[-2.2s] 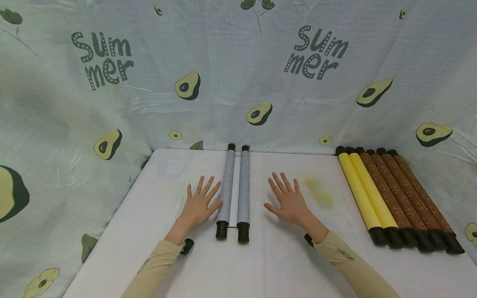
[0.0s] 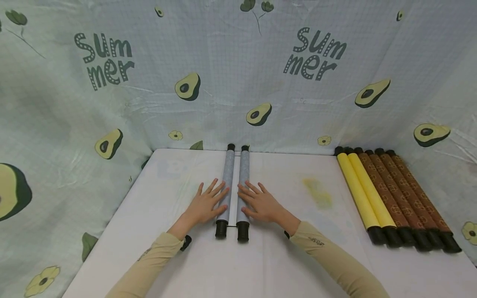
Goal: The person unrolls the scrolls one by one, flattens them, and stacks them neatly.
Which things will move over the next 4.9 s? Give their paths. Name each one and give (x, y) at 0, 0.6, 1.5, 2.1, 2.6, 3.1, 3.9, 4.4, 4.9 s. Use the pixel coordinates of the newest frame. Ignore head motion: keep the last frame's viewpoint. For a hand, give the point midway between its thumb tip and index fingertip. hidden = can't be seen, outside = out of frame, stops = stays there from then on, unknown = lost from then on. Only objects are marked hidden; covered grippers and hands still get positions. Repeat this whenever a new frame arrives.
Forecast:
left hand: (225, 197) (227, 199) (227, 204) (223, 202) (225, 203) (222, 206) (217, 205) (215, 206) (213, 207)
right hand: (236, 200) (237, 200) (238, 207) (240, 206) (243, 206) (243, 208) (245, 208) (247, 209) (249, 209)

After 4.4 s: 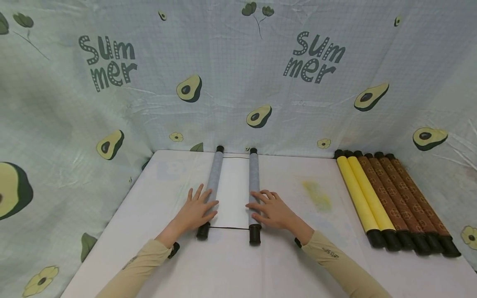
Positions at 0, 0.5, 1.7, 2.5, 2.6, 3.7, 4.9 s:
left hand: (214, 207) (212, 208) (208, 209) (206, 208) (205, 209) (200, 211) (192, 208)
right hand: (246, 211) (248, 210) (252, 212) (254, 213) (255, 213) (258, 215) (267, 215)

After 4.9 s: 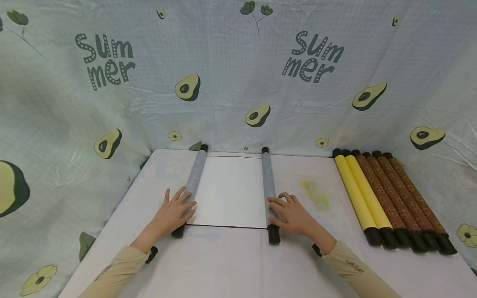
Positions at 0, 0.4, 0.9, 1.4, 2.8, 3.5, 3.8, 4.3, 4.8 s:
left hand: (191, 207) (189, 208) (188, 206) (185, 206) (176, 209) (175, 211) (172, 212) (169, 208) (165, 210)
right hand: (265, 213) (268, 213) (270, 214) (271, 214) (276, 218) (279, 219) (280, 220) (282, 220) (285, 219)

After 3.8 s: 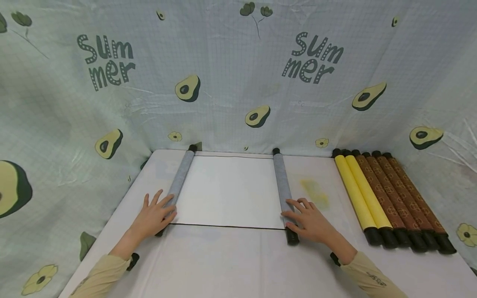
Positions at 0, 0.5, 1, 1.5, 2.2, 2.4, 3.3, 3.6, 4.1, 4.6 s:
left hand: (172, 212) (169, 208) (165, 210) (165, 208) (163, 209) (161, 209) (158, 211) (157, 210) (156, 211) (153, 210)
right hand: (280, 220) (282, 220) (285, 218) (290, 217) (295, 221) (295, 221) (301, 224) stops

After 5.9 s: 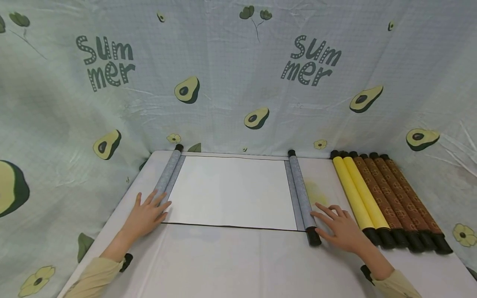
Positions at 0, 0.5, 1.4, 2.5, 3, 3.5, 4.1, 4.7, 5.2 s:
left hand: (165, 208) (179, 210) (208, 218) (251, 222) stops
right hand: (309, 221) (316, 219) (339, 211) (353, 211) (357, 209) (361, 212) (358, 217) (355, 212) (356, 210)

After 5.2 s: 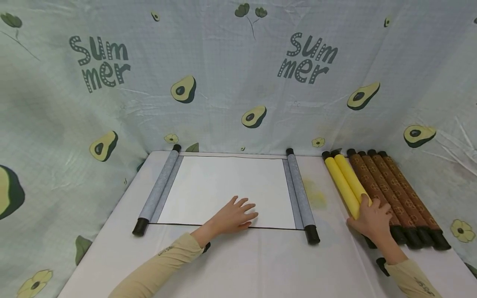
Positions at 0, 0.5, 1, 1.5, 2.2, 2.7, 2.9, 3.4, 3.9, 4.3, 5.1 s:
yellow scroll with black end caps: (353, 193) (347, 189) (337, 186) (322, 185) (299, 187) (282, 191) (276, 193) (267, 193) (267, 191) (266, 188) (264, 186)
right hand: (355, 207) (349, 204) (340, 200) (327, 199) (305, 201) (291, 205) (287, 207) (280, 208) (281, 203) (278, 201) (275, 192)

